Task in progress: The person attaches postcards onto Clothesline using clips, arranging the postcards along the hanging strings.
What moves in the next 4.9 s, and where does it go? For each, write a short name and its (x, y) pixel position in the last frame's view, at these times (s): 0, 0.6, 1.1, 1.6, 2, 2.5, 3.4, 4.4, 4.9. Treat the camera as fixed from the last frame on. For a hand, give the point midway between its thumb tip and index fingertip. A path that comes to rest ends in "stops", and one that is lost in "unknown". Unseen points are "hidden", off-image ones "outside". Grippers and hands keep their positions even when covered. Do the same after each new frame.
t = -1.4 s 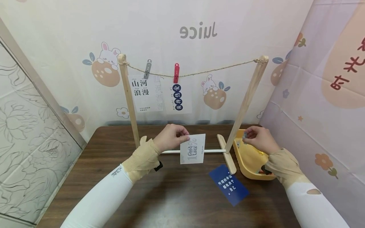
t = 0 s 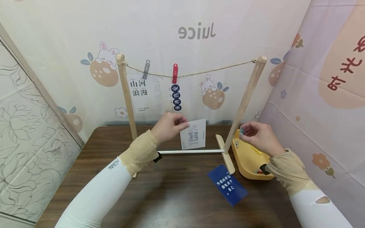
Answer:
white Good Luck postcard: (193, 134) (194, 126) (195, 120) (195, 115) (196, 112) (198, 108) (201, 104) (201, 98) (202, 96)
light blue clip: (242, 131) (238, 130) (235, 126) (232, 123) (232, 118) (230, 113) (227, 105) (223, 86) (222, 76)
left hand: (194, 126) (195, 117) (196, 111) (195, 106) (197, 103) (199, 98) (201, 93) (203, 88) (203, 84)
right hand: (247, 134) (244, 132) (241, 129) (239, 124) (239, 120) (238, 114) (235, 106) (233, 88) (232, 75)

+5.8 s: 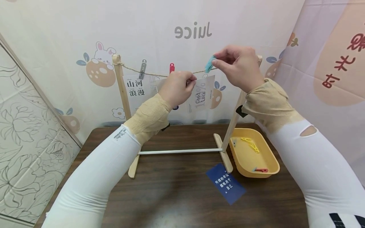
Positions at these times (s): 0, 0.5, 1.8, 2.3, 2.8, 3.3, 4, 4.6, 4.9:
light blue clip: (210, 65) (205, 69) (204, 73) stops
left hand: (201, 81) (201, 81) (200, 82) (196, 82) (193, 83) (193, 91) (193, 99) (194, 106) (194, 109)
right hand: (219, 59) (212, 63) (210, 67) (211, 66) (218, 69) (225, 79) (228, 90) (228, 97) (229, 101)

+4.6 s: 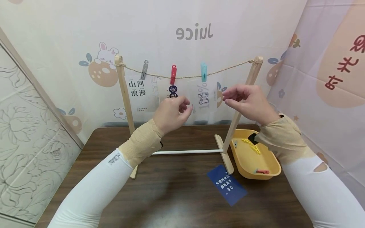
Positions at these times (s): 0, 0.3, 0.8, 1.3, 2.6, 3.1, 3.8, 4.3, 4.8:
left hand: (196, 107) (195, 110) (194, 116) (196, 121) (200, 137) (201, 144) (205, 155) (209, 164) (213, 171)
right hand: (230, 98) (231, 102) (231, 108) (231, 114) (238, 128) (240, 131) (245, 136) (245, 138) (245, 139)

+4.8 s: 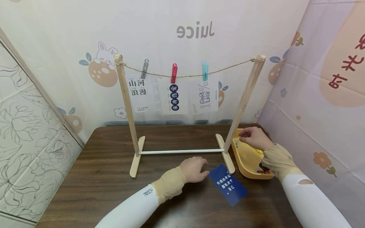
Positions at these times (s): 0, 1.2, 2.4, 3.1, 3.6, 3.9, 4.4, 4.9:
dark blue postcard: (228, 185) (229, 185) (227, 186) (217, 187) (215, 188) stops
left hand: (214, 170) (226, 188) (223, 191) (217, 183) (215, 183) (214, 183) (215, 180) (217, 178)
right hand: (246, 138) (246, 143) (244, 146) (245, 147) (245, 147) (246, 147) (245, 143) (246, 144)

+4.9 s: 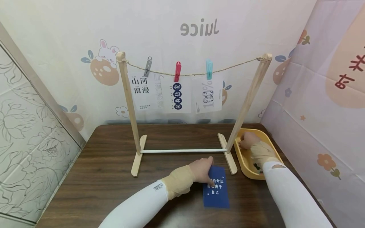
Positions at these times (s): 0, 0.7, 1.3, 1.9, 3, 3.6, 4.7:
dark blue postcard: (216, 187) (215, 180) (214, 176) (212, 171) (211, 161) (211, 156) (214, 147)
gray clip: hidden (241, 143) (244, 142) (245, 137) (244, 129) stops
left hand: (219, 178) (219, 168) (219, 162) (218, 158) (216, 149) (217, 145) (219, 136)
right hand: (248, 144) (249, 143) (250, 140) (251, 138) (250, 133) (250, 131) (249, 127)

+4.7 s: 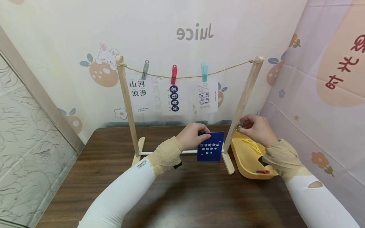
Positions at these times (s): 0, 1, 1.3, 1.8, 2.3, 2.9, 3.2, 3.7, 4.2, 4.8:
dark blue postcard: (210, 147) (213, 138) (214, 135) (215, 130) (217, 124) (218, 117) (218, 114) (221, 108) (223, 101) (223, 99)
gray clip: (240, 127) (244, 123) (245, 120) (247, 115) (247, 110) (247, 105) (248, 101) (249, 94) (249, 88) (246, 79)
left hand: (216, 137) (218, 128) (219, 125) (221, 120) (222, 113) (224, 105) (225, 102) (226, 97) (226, 89) (230, 86)
right hand: (245, 127) (250, 123) (251, 121) (252, 116) (254, 111) (255, 105) (255, 102) (258, 94) (258, 89) (257, 80)

